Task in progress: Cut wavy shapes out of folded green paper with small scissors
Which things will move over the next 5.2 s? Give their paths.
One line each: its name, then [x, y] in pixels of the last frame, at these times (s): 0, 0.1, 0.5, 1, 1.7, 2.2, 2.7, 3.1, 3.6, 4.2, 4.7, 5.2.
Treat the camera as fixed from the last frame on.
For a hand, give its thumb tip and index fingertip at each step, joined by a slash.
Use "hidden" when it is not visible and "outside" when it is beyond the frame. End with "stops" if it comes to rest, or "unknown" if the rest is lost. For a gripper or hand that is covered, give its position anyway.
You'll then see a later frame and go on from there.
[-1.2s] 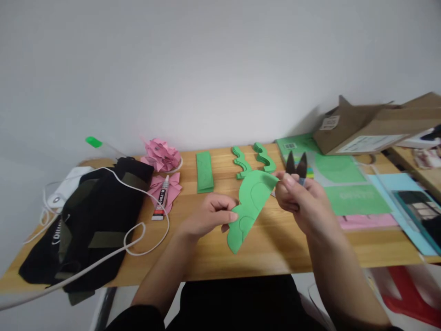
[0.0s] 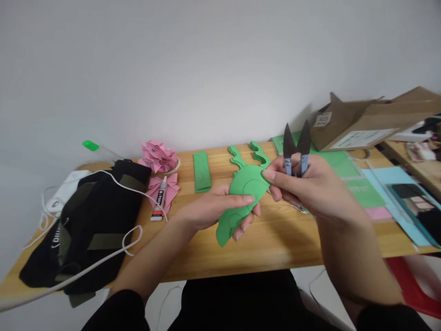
folded green paper with wavy edge: [241, 200] [241, 200] [239, 198] [238, 196] [238, 161] [177, 126] [157, 129] [182, 134] [188, 136] stops
small black scissors with blue-gray handles: [296, 162] [296, 161] [315, 153] [291, 162] [346, 175] [272, 165] [224, 171] [241, 161] [244, 160] stops
left hand: [257, 198]/[257, 215] [257, 198]/[257, 214] [255, 196]/[252, 213] [252, 189]/[252, 208] [261, 164]/[265, 189] [200, 123]/[219, 152] [178, 123]/[197, 154] [203, 124]/[223, 167] [206, 130]/[224, 167] [208, 131]/[224, 164] [207, 136]/[225, 165] [206, 136]/[225, 168]
right hand: [259, 173]/[276, 190] [258, 174]/[277, 191] [280, 156]/[279, 175] [262, 174]/[280, 196] [288, 162]/[286, 177] [285, 152]/[247, 165] [223, 156]/[215, 189] [243, 145]/[230, 186] [247, 145]/[231, 183] [246, 144]/[235, 183] [246, 145]/[242, 188] [245, 147]/[243, 188]

